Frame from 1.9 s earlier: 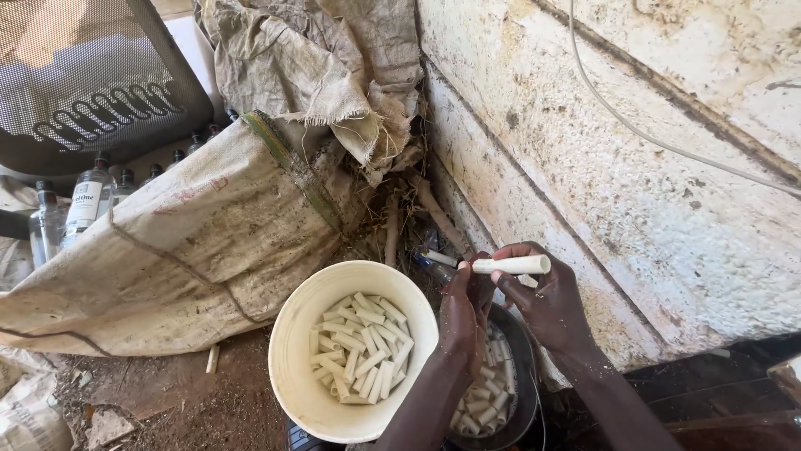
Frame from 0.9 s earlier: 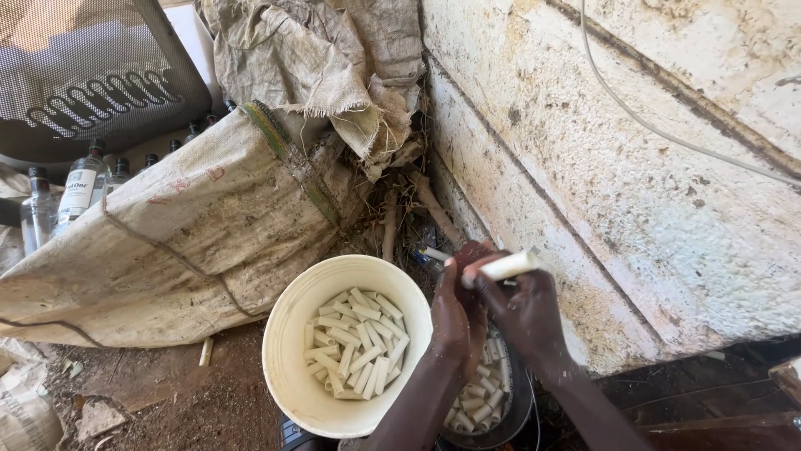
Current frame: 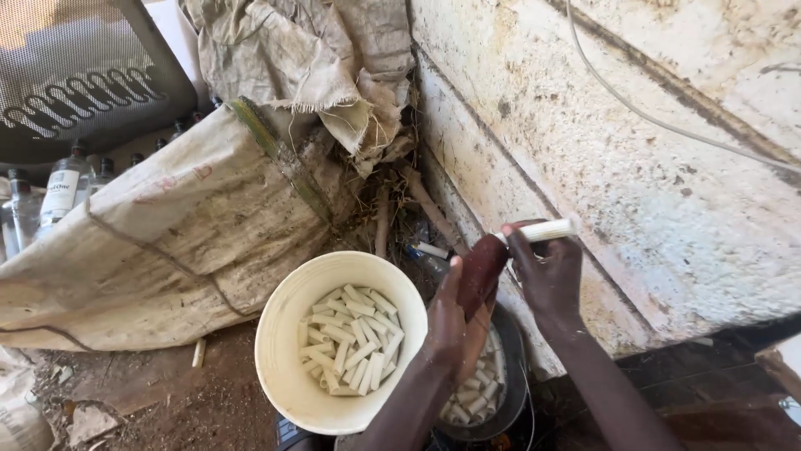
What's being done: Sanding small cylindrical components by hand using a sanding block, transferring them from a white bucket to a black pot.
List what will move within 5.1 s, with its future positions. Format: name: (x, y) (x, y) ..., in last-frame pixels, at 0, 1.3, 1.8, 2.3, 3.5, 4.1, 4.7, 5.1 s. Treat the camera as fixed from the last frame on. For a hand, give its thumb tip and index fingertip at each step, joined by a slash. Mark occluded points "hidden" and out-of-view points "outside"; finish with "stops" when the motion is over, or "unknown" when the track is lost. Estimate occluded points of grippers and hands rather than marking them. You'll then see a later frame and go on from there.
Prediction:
white cylindrical tube: (538, 232) (546, 236) (525, 232) (508, 242) (570, 231) (524, 260) (493, 266) (497, 261)
dark red sanding block: (481, 272) (471, 250) (466, 249) (464, 244) (498, 277) (465, 266) (470, 260) (469, 258)
left hand: (451, 262)/(475, 255) (454, 242)/(461, 241) (456, 243)/(467, 221) (455, 240)/(479, 230) (474, 262)/(493, 259) (446, 256)/(461, 253) (476, 253)/(483, 252) (467, 259)/(478, 259)
right hand: (503, 224)/(507, 231) (526, 247)/(526, 220) (501, 237)/(495, 221) (492, 245)/(484, 240) (553, 222)/(541, 231) (517, 245)/(507, 260) (505, 253)/(497, 257) (490, 261)/(498, 256)

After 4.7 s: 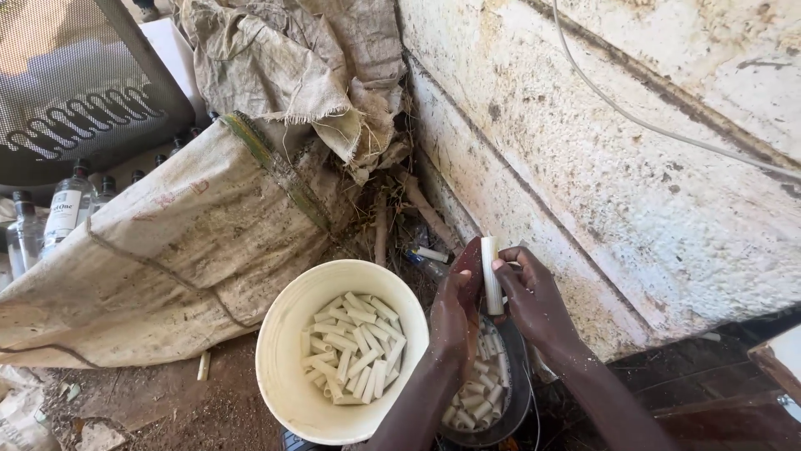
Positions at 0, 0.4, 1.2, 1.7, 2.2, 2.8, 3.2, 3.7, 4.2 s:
white cylindrical tube: (492, 276) (495, 270) (500, 261) (502, 250) (499, 262) (486, 268) (504, 264) (520, 260) (507, 267)
dark red sanding block: (468, 271) (467, 268) (483, 277) (484, 271) (483, 285) (487, 287) (490, 289) (463, 274) (474, 263)
left hand: (473, 263)/(481, 262) (464, 270)/(476, 269) (477, 264)/(507, 258) (475, 270)/(504, 257) (473, 272)/(503, 261) (473, 275)/(513, 268) (476, 281)/(509, 271) (446, 267)/(464, 258) (463, 266)/(470, 264)
right hand: (503, 263)/(496, 267) (488, 271)/(497, 265) (499, 245)/(505, 241) (492, 243)/(495, 232) (496, 243)/(496, 241) (508, 250)/(507, 249) (510, 240)/(510, 238) (524, 227)/(512, 221) (505, 242)/(507, 223)

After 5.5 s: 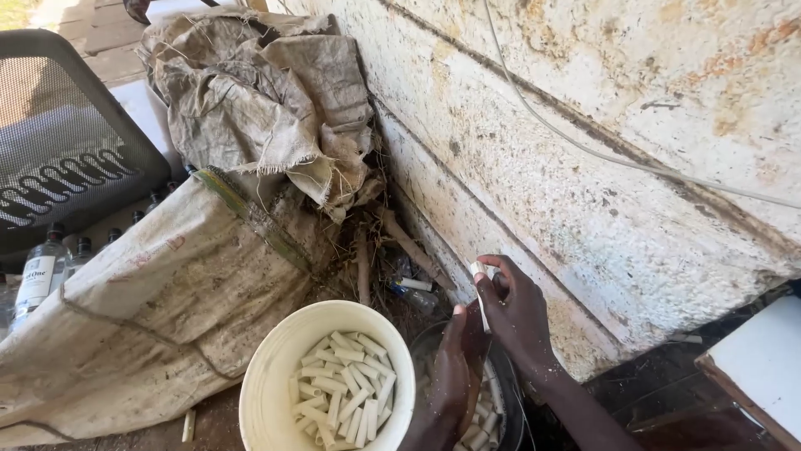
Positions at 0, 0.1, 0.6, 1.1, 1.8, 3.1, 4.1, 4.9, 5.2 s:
white cylindrical tube: (482, 294) (480, 292) (476, 280) (477, 283) (472, 301) (460, 300) hidden (464, 325) (459, 329)
dark red sanding block: (473, 328) (473, 327) (472, 333) (470, 331) (453, 313) (435, 298) (442, 297) (433, 301) (432, 303)
left hand: (456, 309)/(480, 302) (459, 308)/(483, 300) (460, 308)/(484, 299) (456, 306)/(475, 300) (434, 300)/(457, 288) (413, 289)/(444, 271) (419, 290)/(465, 287) (412, 290)/(441, 272) (410, 289)/(446, 274)
right hand: (476, 272)/(475, 259) (473, 273)/(473, 258) (467, 278)/(468, 263) (465, 279)/(468, 261) (465, 279)/(460, 262) (448, 303)/(444, 270) (445, 319)/(442, 289) (460, 309)/(452, 290) (453, 316)/(452, 314)

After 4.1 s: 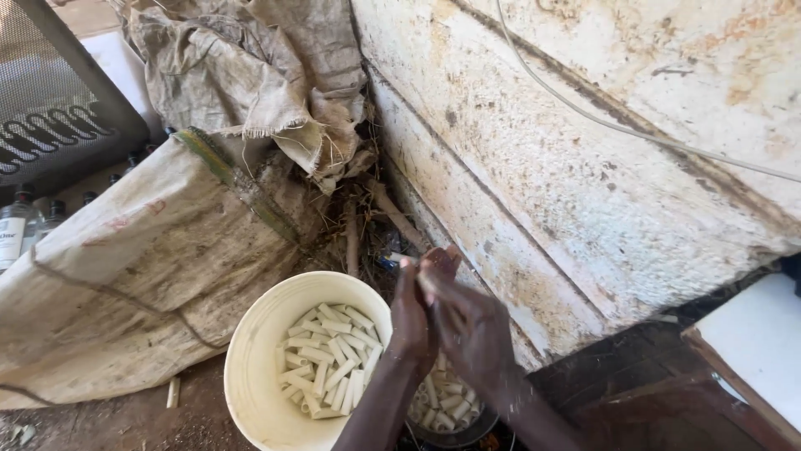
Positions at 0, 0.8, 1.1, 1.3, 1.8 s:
left hand: (411, 258)/(457, 257) (404, 257)/(434, 241) (402, 256)/(439, 243) (405, 259)/(442, 245) (427, 269)/(475, 279)
right hand: (436, 287)/(434, 258) (452, 277)/(445, 259) (445, 284)/(443, 283) (442, 287)/(447, 268) (458, 254)/(462, 253)

